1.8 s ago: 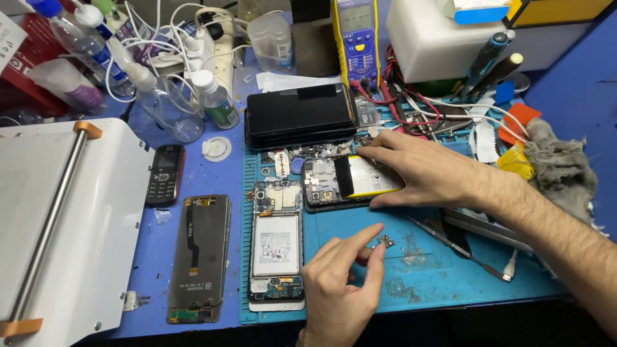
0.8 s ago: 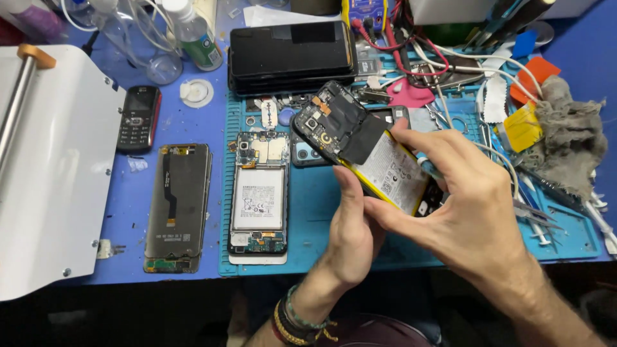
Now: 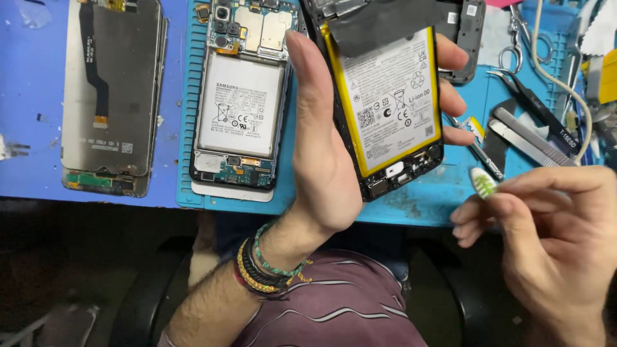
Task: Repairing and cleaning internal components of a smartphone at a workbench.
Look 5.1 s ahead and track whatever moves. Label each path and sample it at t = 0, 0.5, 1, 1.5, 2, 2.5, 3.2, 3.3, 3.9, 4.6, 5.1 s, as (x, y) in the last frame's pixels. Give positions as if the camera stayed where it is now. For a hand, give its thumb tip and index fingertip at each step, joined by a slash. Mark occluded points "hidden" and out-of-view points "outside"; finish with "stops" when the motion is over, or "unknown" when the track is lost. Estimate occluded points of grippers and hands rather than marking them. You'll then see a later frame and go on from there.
opened smartphone with yellow-edged battery: (378, 77) (370, 83) (394, 77) (389, 82) (380, 79) (363, 96) (378, 89) (382, 88) (335, 82) (332, 84) (328, 80)
white and green toothbrush: (484, 183) (443, 186) (428, 181) (439, 171) (424, 186) (417, 195) (421, 190) (429, 180) (423, 184) (422, 186) (416, 186)
left hand: (282, 58)/(437, 37) (329, 90)/(425, 77) (368, 121)/(430, 90) (357, 139)/(395, 104) (363, 172)/(367, 140) (364, 215)/(365, 202) (377, 189)/(386, 112) (380, 190)/(373, 103) (335, 151)/(375, 98) (294, 139)/(350, 90) (305, 154)/(331, 113)
right hand: (501, 198)/(532, 181) (472, 196)/(479, 182) (458, 172)/(455, 166) (469, 162)/(469, 153) (455, 179)/(450, 172) (445, 187)/(444, 182) (447, 197)/(452, 192) (455, 186)/(458, 184) (446, 194)/(452, 191) (443, 198)/(452, 200) (432, 194)/(435, 202)

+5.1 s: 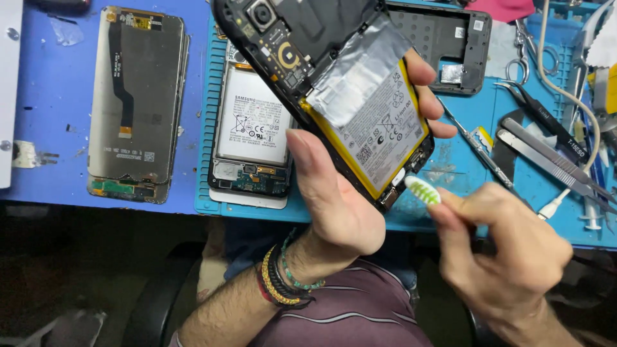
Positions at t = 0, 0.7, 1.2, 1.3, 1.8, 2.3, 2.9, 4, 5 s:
opened smartphone with yellow-edged battery: (337, 87) (335, 85) (333, 90) (332, 94) (336, 91) (339, 91) (345, 97) (335, 96) (356, 93)
white and green toothbrush: (423, 191) (415, 193) (420, 191) (417, 189) (424, 184) (424, 187) (437, 193) (421, 187) (446, 172)
left hand: (314, 160)/(339, 119) (301, 174)/(341, 114) (339, 206)/(367, 179) (350, 225)/(351, 205) (334, 188)/(342, 144) (349, 194)/(357, 150) (342, 210)/(330, 195) (330, 187)/(351, 133) (332, 174)/(350, 116)
right hand: (440, 199)/(443, 207) (428, 213)/(438, 219) (438, 210)/(443, 223) (436, 208)/(441, 217) (445, 183)/(449, 195) (440, 197)/(456, 205) (467, 204)/(476, 212) (440, 200)/(453, 201) (471, 174)/(467, 175)

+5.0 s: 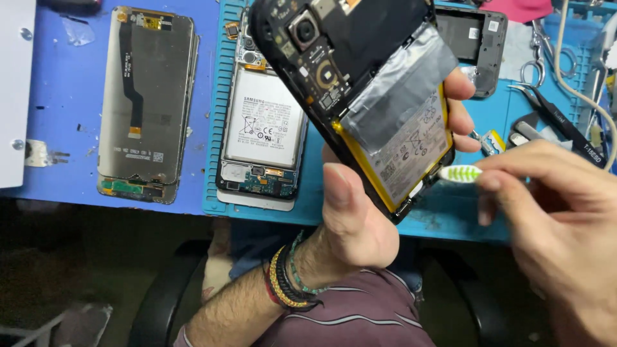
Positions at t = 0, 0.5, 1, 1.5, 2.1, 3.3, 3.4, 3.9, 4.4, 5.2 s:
opened smartphone with yellow-edged battery: (368, 92) (359, 85) (356, 90) (347, 90) (353, 90) (393, 283) (393, 282) (393, 264) (380, 199) (393, 203)
white and green toothbrush: (460, 173) (434, 198) (452, 180) (427, 197) (418, 205) (586, 155) stops
small charging port circuit board: hidden hidden hidden hidden hidden (444, 154) (438, 148) (440, 154) (440, 154) (443, 168)
left hand: (342, 174)/(361, 115) (296, 134)/(359, 77) (284, 110)/(408, 49) (287, 107)/(403, 45) (295, 107)/(397, 49) (417, 340)/(381, 213) (416, 340)/(381, 214) (411, 318)/(401, 226) (385, 239)/(366, 162) (398, 245)/(395, 174)
right hand: (486, 176)/(481, 177) (462, 200)/(458, 195) (481, 190)/(477, 183) (453, 200)/(455, 192) (440, 211)/(440, 203) (445, 166)/(441, 133) (437, 160)/(429, 128) (466, 135)/(464, 108) (461, 186)/(458, 151) (459, 188)/(453, 157)

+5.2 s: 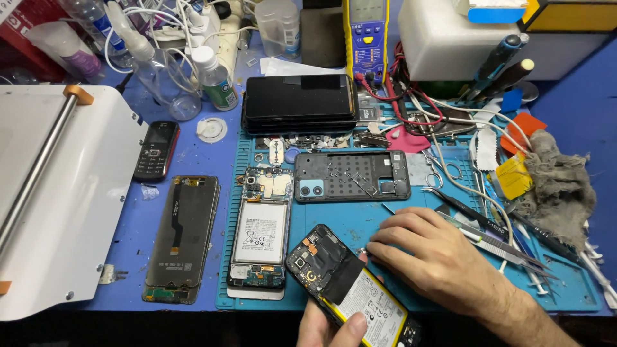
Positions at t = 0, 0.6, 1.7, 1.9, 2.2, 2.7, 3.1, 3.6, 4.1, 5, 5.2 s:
opened smartphone with yellow-edged battery: (351, 289) (369, 273) (382, 272) stops
small charging port circuit board: (363, 253) hidden (418, 237) (406, 225) (397, 228) (392, 237) (391, 232) (391, 232) (395, 233) (397, 237) (399, 238)
left hand: (359, 322)/(349, 268) (377, 300)/(356, 243) (371, 293)/(366, 247) (394, 237)/(395, 212) (390, 237)/(392, 222) (383, 231)/(385, 213) (382, 238)/(383, 211) (383, 238)/(387, 215) (389, 242)/(392, 221) (388, 238)/(392, 216) (389, 237)/(393, 216)
right hand: (381, 266)/(369, 246) (442, 230)/(445, 214) (427, 242)/(424, 232) (416, 232)/(413, 222) (404, 243)/(405, 233) (418, 234)/(409, 220) (419, 240)/(433, 226) (420, 243)/(429, 230) (418, 238)/(428, 229) (416, 246)/(429, 230) (414, 247)/(421, 233)

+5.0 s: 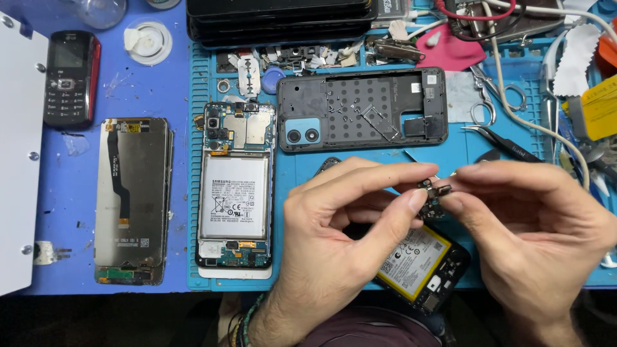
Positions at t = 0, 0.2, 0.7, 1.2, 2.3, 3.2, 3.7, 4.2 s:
small charging port circuit board: (430, 200) (433, 202) (433, 201) (430, 200) (426, 188) (438, 200) (434, 202) (434, 197)
left hand: (418, 208)/(429, 174) (420, 208)/(432, 175) (419, 206)/(431, 175) (417, 205)/(428, 173) (414, 207)/(413, 180) (424, 214)/(433, 186) (418, 213)/(429, 168) (416, 211)/(423, 184)
right hand: (450, 202)/(477, 180) (449, 203)/(464, 185) (455, 208)/(459, 188) (456, 207)/(460, 188) (429, 207)/(447, 177) (457, 196)/(455, 186) (448, 202)/(449, 182) (452, 198)/(467, 158)

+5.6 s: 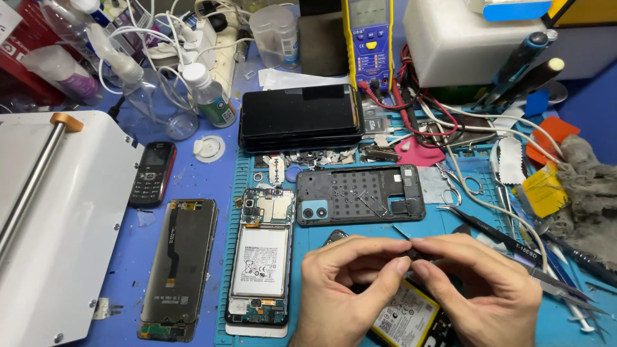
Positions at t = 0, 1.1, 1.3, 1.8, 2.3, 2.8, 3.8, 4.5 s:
left hand: (402, 271)/(405, 252) (397, 263)/(397, 240) (397, 262)/(398, 240) (404, 267)/(403, 245) (403, 270)/(394, 229) (401, 265)/(399, 262) (412, 277)/(402, 243) (384, 254)/(383, 225)
right hand: (419, 272)/(420, 245) (419, 270)/(426, 239) (420, 271)/(424, 246) (425, 271)/(427, 237) (429, 274)/(432, 248) (417, 280)/(426, 255) (430, 266)/(440, 252) (422, 276)/(447, 250)

